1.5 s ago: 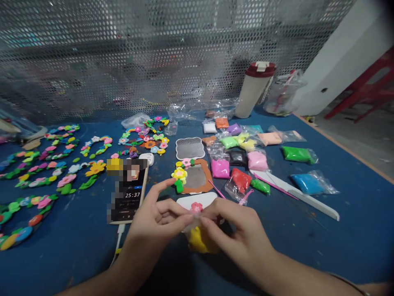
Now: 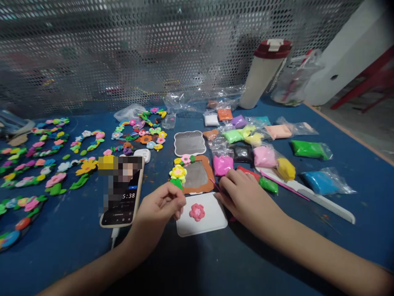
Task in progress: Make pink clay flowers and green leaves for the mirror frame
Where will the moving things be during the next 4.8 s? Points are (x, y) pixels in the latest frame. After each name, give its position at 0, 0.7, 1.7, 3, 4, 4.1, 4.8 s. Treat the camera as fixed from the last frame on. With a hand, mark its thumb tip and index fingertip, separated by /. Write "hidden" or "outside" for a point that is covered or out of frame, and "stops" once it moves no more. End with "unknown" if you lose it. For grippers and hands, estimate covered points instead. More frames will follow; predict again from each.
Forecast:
thin pink sculpting stick: (216, 187) (222, 212) (234, 226) (228, 196) (220, 203) stops
tiny yellow clay ball: hidden hidden (189, 204) (198, 207) hidden hidden hidden
left hand: (187, 198)/(183, 204) (194, 203)/(194, 204) (192, 199)/(193, 206) (186, 208)/(177, 210) (198, 219)/(199, 202) (198, 219)/(199, 204) (197, 219)/(197, 205)
right hand: (219, 192)/(222, 194) (214, 208)/(213, 212) (212, 222)/(201, 222) (213, 199)/(210, 212) (204, 206)/(200, 215) stops

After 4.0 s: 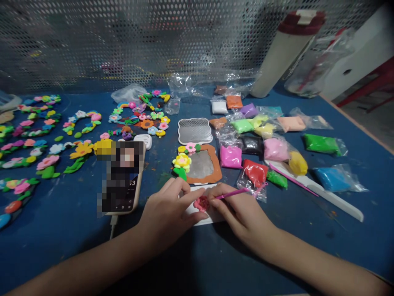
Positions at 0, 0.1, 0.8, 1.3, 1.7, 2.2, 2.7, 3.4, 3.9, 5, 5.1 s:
thin pink sculpting stick: (228, 195) (228, 195) (230, 193) (231, 192) (231, 192) (231, 191) (231, 193) (261, 181) (269, 179) (229, 189) (228, 189)
right hand: (212, 198)/(208, 207) (213, 198)/(209, 208) (213, 198)/(210, 209) (214, 196)/(211, 209) (215, 197)/(213, 211) (216, 195)/(212, 207) (214, 198)/(212, 213) (235, 183)/(229, 191) (262, 170)/(253, 163) (220, 188)/(218, 197) (219, 190)/(217, 198)

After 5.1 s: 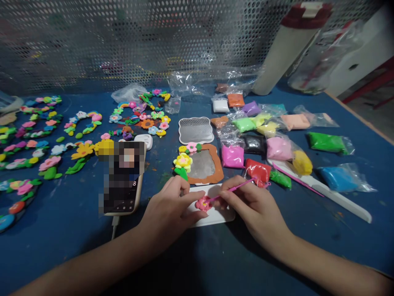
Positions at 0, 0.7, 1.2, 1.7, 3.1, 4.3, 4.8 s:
thin pink sculpting stick: (230, 190) (236, 193) (233, 198) (235, 199) (232, 200) (265, 177) (235, 189)
right hand: (221, 191)/(219, 199) (226, 195)/(223, 203) (218, 199)/(215, 205) (220, 200)/(218, 207) (216, 201)/(217, 208) (253, 172)/(245, 160) (217, 195)/(213, 206)

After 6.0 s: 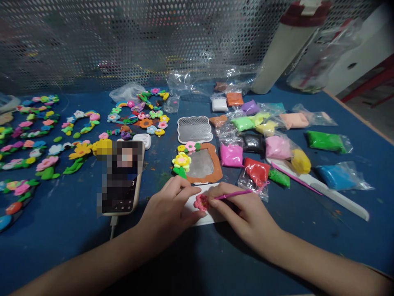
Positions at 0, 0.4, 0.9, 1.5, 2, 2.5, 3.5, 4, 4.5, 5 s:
thin pink sculpting stick: (231, 194) (231, 194) (231, 193) (230, 194) (258, 192) (255, 213) (252, 201) stops
bag of pale yellow clay: (266, 127) (266, 127) (266, 127) (266, 127) (266, 127) (266, 127) (266, 127) (266, 127) (266, 127) (202, 176)
left hand: (201, 210)/(200, 194) (200, 210)/(201, 196) (200, 209)/(201, 197) (201, 209)/(201, 197) (201, 212)/(201, 194) (195, 209)/(191, 209) (189, 221)/(187, 238) (187, 220)/(183, 233) (187, 215)/(182, 231) (182, 220)/(183, 220)
right hand: (212, 199)/(206, 210) (212, 200)/(207, 210) (214, 199)/(209, 210) (212, 198)/(208, 209) (226, 193)/(221, 201) (238, 191)/(224, 189) (323, 127)/(295, 134) (276, 103)/(278, 111) (282, 93)/(277, 93) (229, 170)/(241, 175)

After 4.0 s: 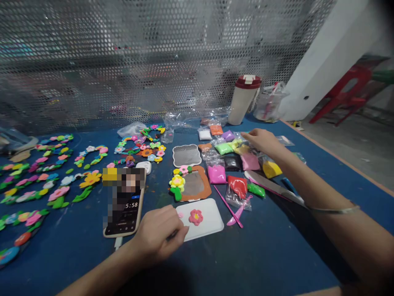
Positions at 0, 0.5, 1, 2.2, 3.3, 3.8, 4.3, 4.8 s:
bag of pale yellow clay: (242, 149) (241, 150) (192, 189) (190, 228) (216, 158) stops
clear bag with a little pale pink clay: (284, 141) (284, 141) (284, 141) (284, 141) hidden (268, 115) (277, 138) (222, 163)
left hand: (183, 224)/(180, 236) (183, 221)/(180, 236) (178, 221)/(179, 220) (204, 215)/(197, 227) (193, 202)/(198, 194) (192, 198)/(196, 201) (191, 197)/(195, 202) (193, 188)/(193, 186)
right hand: (241, 134)/(245, 139) (244, 128)/(242, 127) (205, 181)/(213, 184) (203, 219)/(214, 230) (267, 137)/(270, 136) (274, 117)/(270, 121) (270, 131)/(272, 129) (233, 153)/(227, 159)

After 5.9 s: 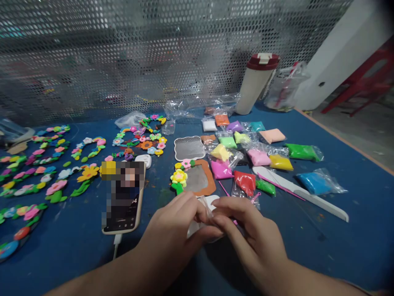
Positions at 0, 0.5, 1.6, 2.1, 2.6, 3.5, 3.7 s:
clear bag with a little pale pink clay: (208, 212) (201, 211) (207, 213) (201, 215) (202, 214) (200, 219) (201, 218)
left hand: (219, 228)/(204, 225) (206, 226)/(200, 246) (210, 226)/(206, 230) (212, 219)/(210, 226) (209, 219)/(211, 224) (213, 235)/(209, 237) (212, 231)/(206, 235)
right hand: (220, 217)/(214, 214) (216, 242)/(208, 253) (231, 200)/(222, 213) (208, 225)/(201, 217) (213, 218)/(218, 219) (217, 221)/(215, 225) (214, 220)/(209, 221)

